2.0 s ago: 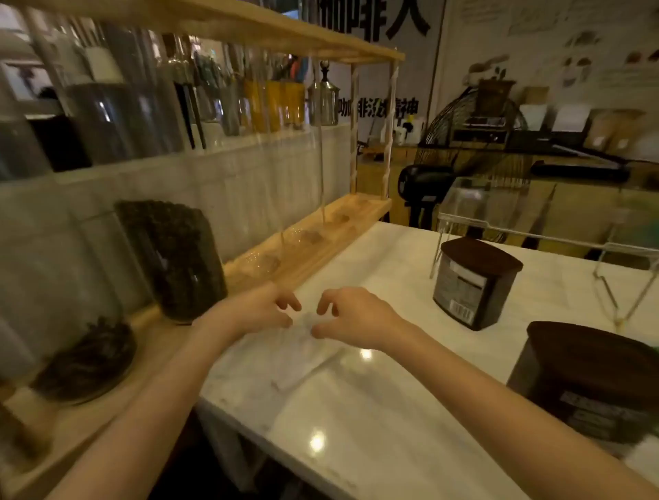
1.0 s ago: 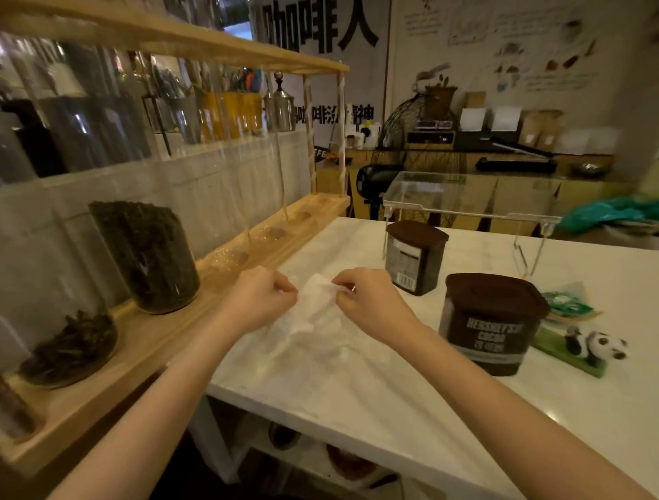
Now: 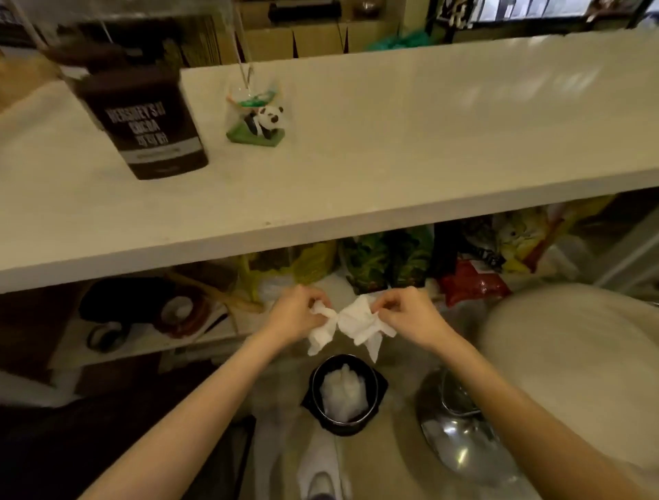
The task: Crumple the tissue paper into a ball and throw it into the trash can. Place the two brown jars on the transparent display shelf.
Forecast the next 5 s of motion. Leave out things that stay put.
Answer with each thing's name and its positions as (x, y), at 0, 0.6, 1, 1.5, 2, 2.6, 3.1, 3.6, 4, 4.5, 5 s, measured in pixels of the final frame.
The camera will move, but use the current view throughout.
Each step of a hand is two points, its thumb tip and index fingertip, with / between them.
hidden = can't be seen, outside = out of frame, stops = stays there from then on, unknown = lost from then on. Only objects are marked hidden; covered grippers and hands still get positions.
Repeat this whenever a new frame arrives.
white tissue paper: (350, 325) (348, 389) (343, 392) (343, 396) (343, 396) hidden hidden hidden hidden hidden hidden
brown Hershey's cocoa jar: (147, 124) (147, 124) (147, 124) (147, 124) (147, 124) (147, 124) (145, 116) outside outside outside outside
left hand: (328, 319)/(331, 308) (330, 390)/(338, 383) (335, 394)/(338, 385) (343, 377)/(336, 366) (328, 314)/(325, 282) (143, 157)/(102, 106) (141, 142)/(138, 97) outside outside outside outside
right hand: (379, 310)/(370, 314) (366, 392)/(360, 387) (356, 394)/(356, 382) (351, 372)/(354, 364) (331, 310)/(334, 287) (198, 148)/(209, 119) (164, 129)/(158, 90) outside outside outside outside

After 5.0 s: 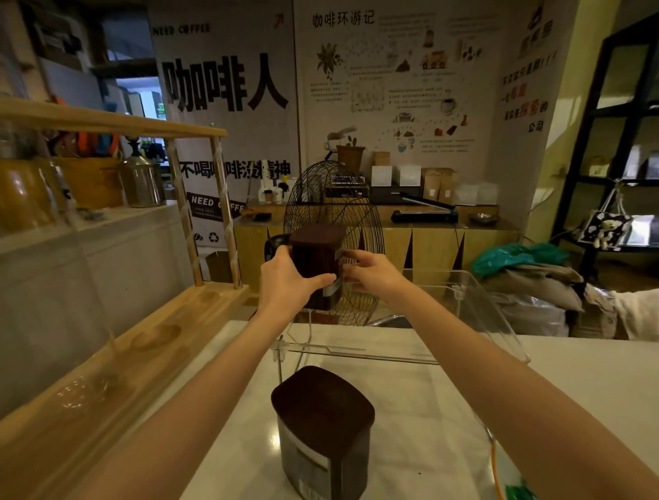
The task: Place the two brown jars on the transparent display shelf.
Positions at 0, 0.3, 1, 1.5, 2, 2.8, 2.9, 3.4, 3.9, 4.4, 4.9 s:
brown Hershey's cocoa jar: (323, 435) (323, 435) (323, 435) (323, 435) (322, 442) (324, 410) (332, 358) (370, 276) (365, 272) (366, 265) (366, 261)
left hand: (335, 272)/(298, 250) (332, 266)/(295, 246) (319, 283)/(297, 255) (320, 422)/(267, 337) (349, 496)/(301, 421) (326, 444)/(321, 365) (327, 388)/(325, 326) (365, 287)/(359, 260) (360, 278)/(353, 259) (363, 268)/(354, 259) (363, 269)/(344, 275)
right hand: (345, 267)/(343, 253) (346, 277)/(342, 264) (341, 291)/(341, 265) (386, 413)/(376, 383) (364, 491)/(339, 427) (332, 456)/(334, 397) (337, 397)/(342, 347) (368, 299)/(379, 273) (364, 289)/(380, 267) (368, 281)/(387, 265) (382, 299)/(386, 272)

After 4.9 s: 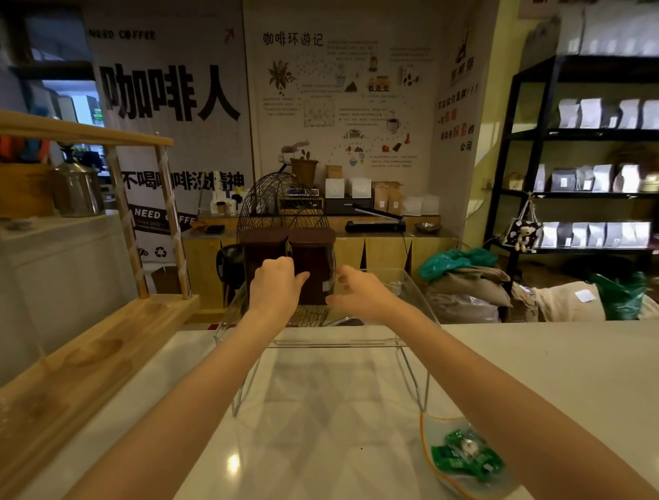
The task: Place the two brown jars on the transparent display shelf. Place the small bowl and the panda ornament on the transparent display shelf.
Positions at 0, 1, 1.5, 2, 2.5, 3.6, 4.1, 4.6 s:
small orange-rimmed bowl of green candies: (466, 457) (467, 452) (481, 449) (467, 318) (399, 274) (386, 280) stops
left hand: (308, 270)/(291, 276) (441, 444)/(426, 452) (473, 467)/(471, 475) (461, 334)/(460, 341) (394, 278)/(395, 288) (386, 280)/(377, 285) (450, 363)/(448, 318) outside
right hand: (326, 296)/(330, 273) (501, 433)/(488, 421) (506, 423)/(497, 434) (487, 301)/(477, 307) (416, 256)/(415, 261) (409, 266)/(406, 270) (470, 370)/(454, 333) outside

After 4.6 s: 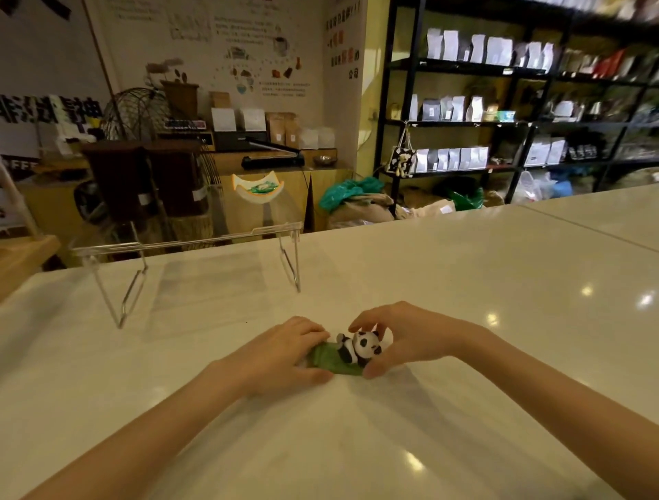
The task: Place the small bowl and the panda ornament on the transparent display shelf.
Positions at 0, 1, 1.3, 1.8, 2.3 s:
panda ornament on green base: (350, 352) (284, 197) (272, 191) (269, 199) (266, 197)
left hand: (337, 373)/(338, 329) (270, 213)/(271, 193) (262, 203)/(261, 190) (257, 211)/(254, 201) (248, 194)/(244, 181)
right hand: (359, 373)/(347, 330) (298, 200)/(293, 180) (284, 190)/(280, 175) (276, 197)/(278, 180) (279, 180)/(280, 159)

